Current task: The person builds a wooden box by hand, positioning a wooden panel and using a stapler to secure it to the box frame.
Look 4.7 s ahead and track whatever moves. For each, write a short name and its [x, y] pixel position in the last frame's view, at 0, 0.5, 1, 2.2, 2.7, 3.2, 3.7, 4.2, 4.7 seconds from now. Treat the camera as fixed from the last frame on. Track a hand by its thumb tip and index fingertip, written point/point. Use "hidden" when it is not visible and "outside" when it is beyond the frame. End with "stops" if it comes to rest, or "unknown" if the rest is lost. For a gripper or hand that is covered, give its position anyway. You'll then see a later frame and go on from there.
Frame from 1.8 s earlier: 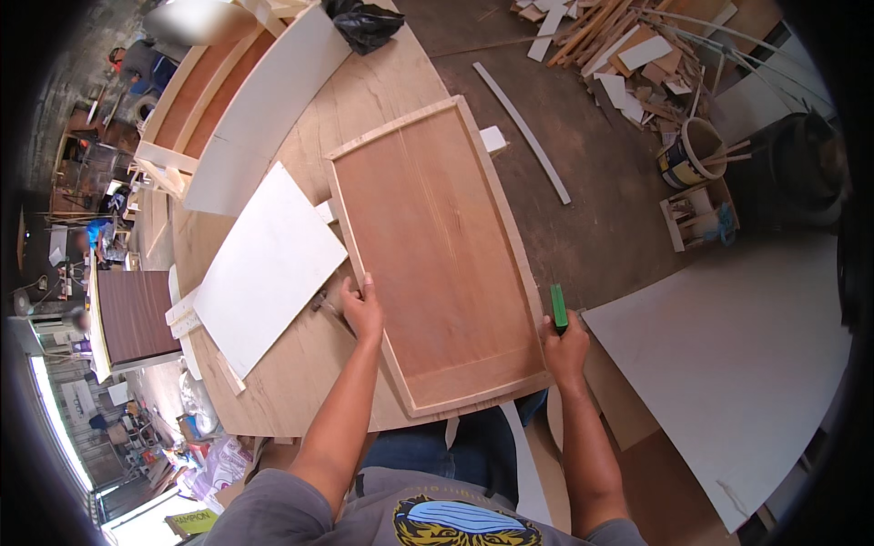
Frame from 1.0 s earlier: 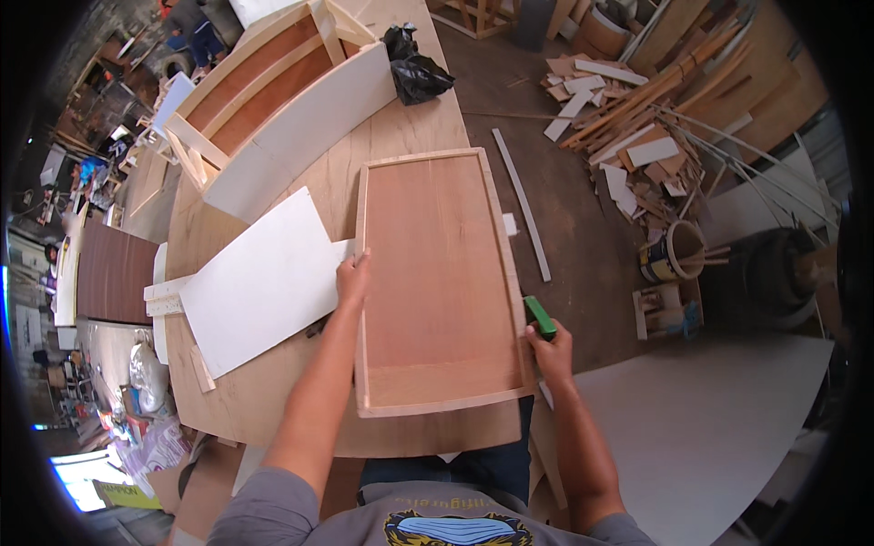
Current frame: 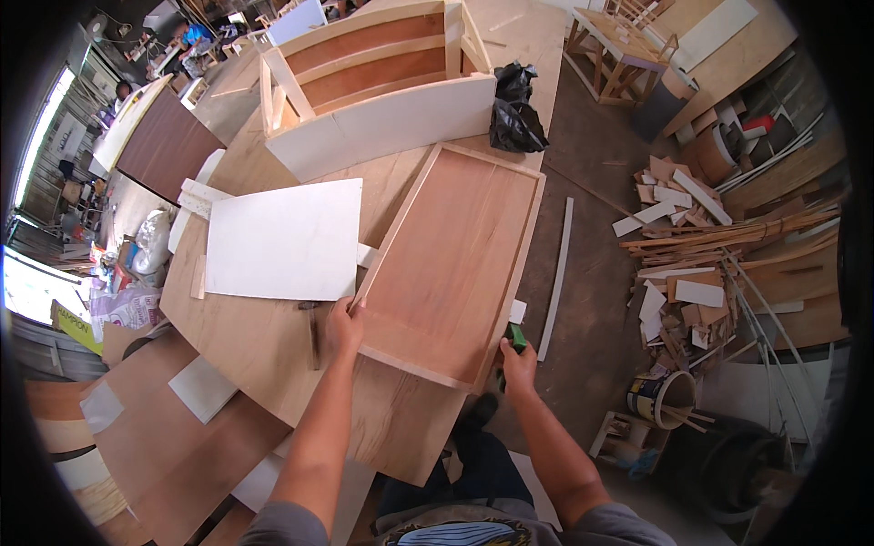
framed plywood panel: [451, 262] [448, 265] [437, 258] [470, 239] [470, 239] [466, 241] [483, 201] [510, 171] [510, 189]
green-handled hand saw: [515, 332] [526, 333] [582, 312] [516, 142] [518, 120] [559, 148] [545, 144] [576, 175] [570, 204]
wooden box frame with white side: [376, 85] [376, 85] [376, 85] [367, 85] [358, 82] [355, 91] stops
black plastic bag: [515, 112] [515, 112] [515, 112] [515, 112] [515, 112] [497, 79] [491, 65] stops
left hand: [360, 303]/[351, 300] [385, 326]/[360, 315] [493, 327]/[468, 308] [413, 92]/[413, 122] [411, 76]/[405, 103] [412, 199]/[386, 208] [437, 160]/[413, 175] [456, 131]/[434, 143] [470, 145]/[455, 144]
right hand: [500, 340]/[502, 345] [516, 345]/[519, 350] [573, 327]/[576, 330] [530, 185]/[528, 172] [535, 154]/[530, 142] [581, 187]/[575, 172] [565, 176]/[565, 165] [574, 188]/[577, 188] [561, 206]/[562, 209]

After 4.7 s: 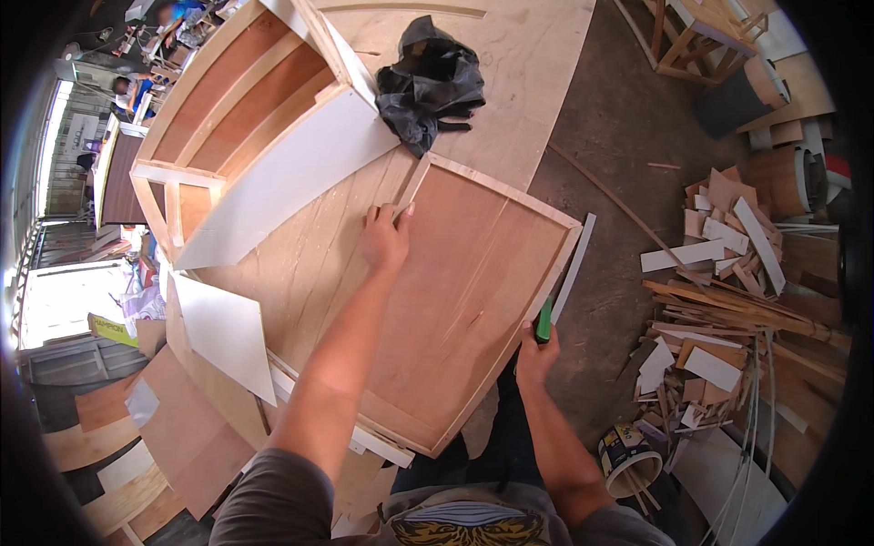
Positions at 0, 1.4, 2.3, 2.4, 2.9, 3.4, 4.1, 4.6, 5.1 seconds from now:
framed plywood panel: [451, 298] [449, 294] [453, 297] [457, 295] [459, 267] [430, 299] [417, 310] [421, 306] [425, 302]
green-handled hand saw: [544, 317] [550, 286] [560, 279] [559, 281] [568, 250] [538, 300] [486, 408] [485, 391] [493, 368]
left hand: [411, 211]/[393, 206] [398, 281]/[381, 260] [399, 300]/[388, 293] [399, 299]/[388, 293] [404, 255]/[388, 247] [392, 283]/[375, 258] [433, 361]/[435, 333] unknown
right hand: [528, 320]/[531, 321] [534, 287]/[538, 287] [543, 283]/[548, 279] [542, 284]/[547, 280] [551, 251]/[556, 250] [527, 290]/[531, 290] [483, 419]/[483, 421] [462, 403]/[472, 404] [469, 376]/[483, 377]

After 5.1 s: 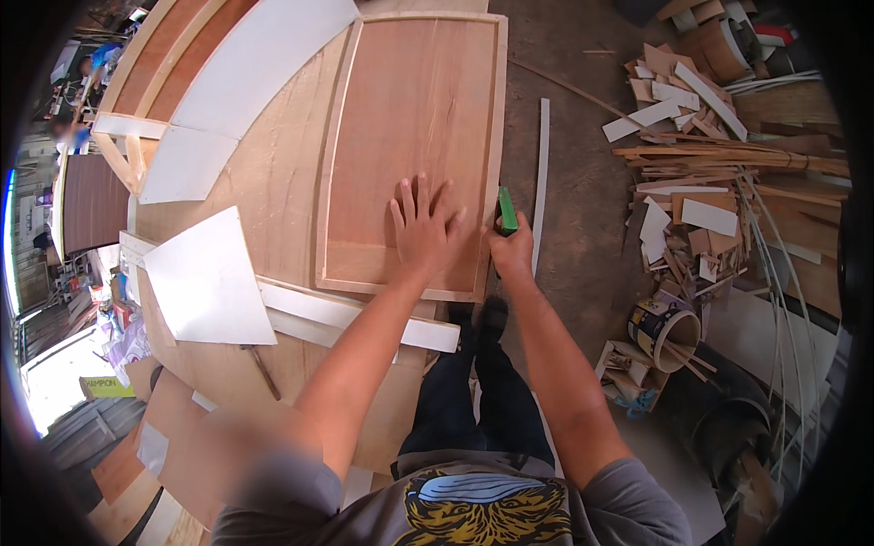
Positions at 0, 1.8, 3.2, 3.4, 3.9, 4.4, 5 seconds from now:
green-handled hand saw: [505, 209] [513, 257] [514, 268] [509, 261] [508, 254] [512, 236] [508, 263]
right hand: [483, 226]/[498, 224] [497, 286]/[510, 290] [503, 293]/[517, 292] [497, 284]/[512, 283] [494, 278]/[508, 277] [500, 261]/[514, 256] [496, 282]/[510, 279]

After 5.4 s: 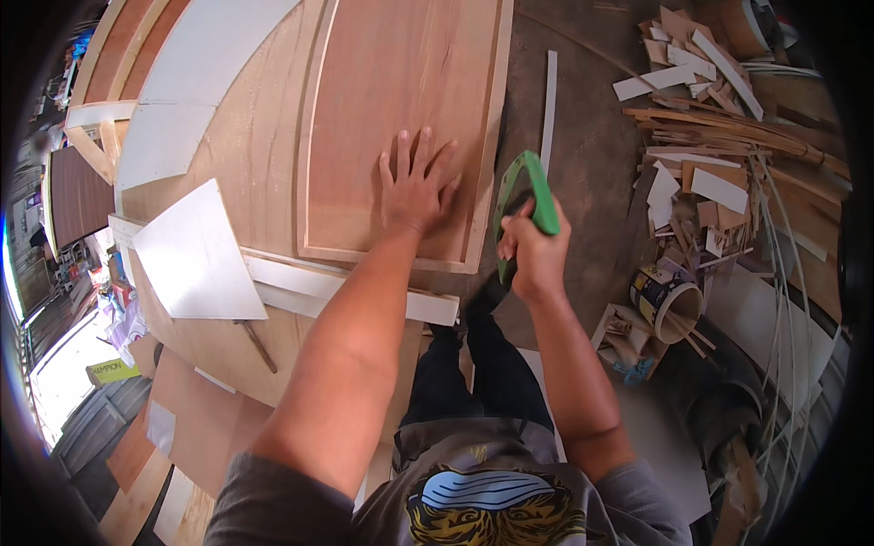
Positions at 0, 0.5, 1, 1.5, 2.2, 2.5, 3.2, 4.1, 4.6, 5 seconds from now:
green-handled hand saw: [523, 192] [521, 190] [514, 202] [511, 231] [514, 209] [512, 214] [511, 237] [512, 222] [509, 251] [509, 225]
right hand: [505, 227]/[521, 221] [500, 231]/[514, 227] [494, 241]/[507, 241] [495, 259]/[507, 258] [495, 251]/[508, 247] [495, 251]/[507, 249] [495, 262]/[508, 259] [490, 265]/[504, 263] [489, 284]/[503, 281] [488, 266]/[501, 260]

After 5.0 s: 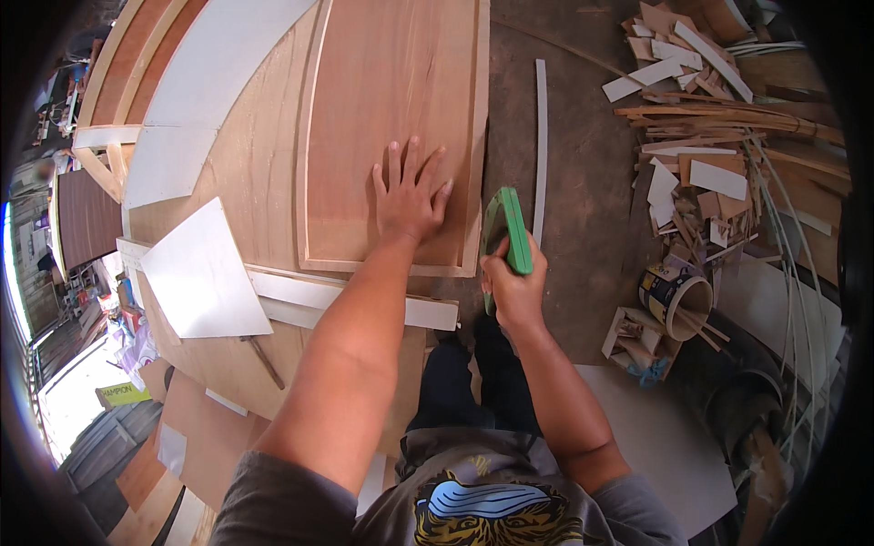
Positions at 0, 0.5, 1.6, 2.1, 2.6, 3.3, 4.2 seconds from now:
green-handled hand saw: [503, 224] [502, 236] [503, 277] [499, 256] [503, 242] [495, 280] [494, 294]
right hand: [485, 266]/[497, 259] [482, 277]/[499, 273] [478, 298]/[494, 294] [478, 296]/[490, 292] [478, 290]/[493, 287] [475, 308]/[488, 306] [475, 313]/[488, 312]

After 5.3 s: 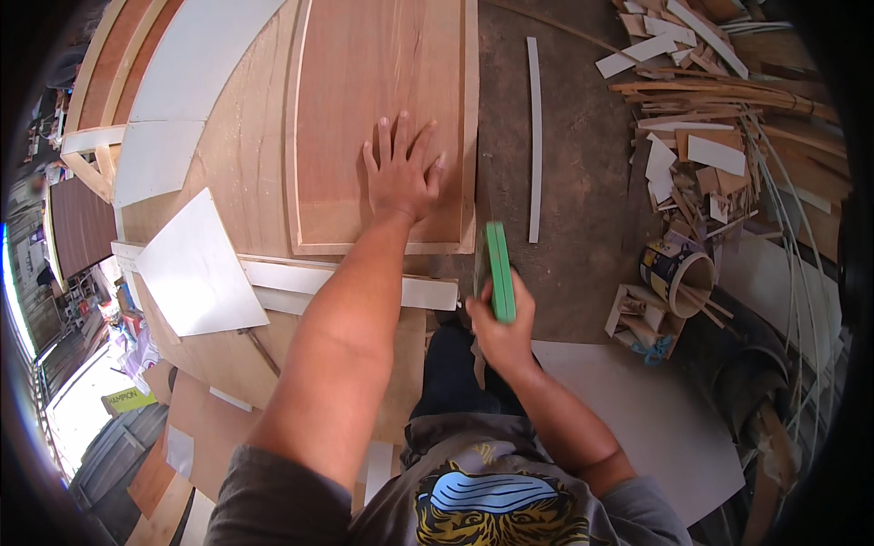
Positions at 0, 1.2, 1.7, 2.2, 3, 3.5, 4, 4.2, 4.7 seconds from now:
green-handled hand saw: [493, 261] [489, 282] [488, 295] [492, 269] [493, 270] [490, 290] [500, 300] [499, 270] [496, 273]
right hand: [471, 296]/[484, 293] [465, 315]/[478, 315] [466, 324]/[482, 323] [469, 315]/[482, 308] [467, 317]/[483, 314] [466, 323]/[480, 318] [473, 338]/[486, 334] [480, 313]/[496, 308] [473, 327]/[488, 325]

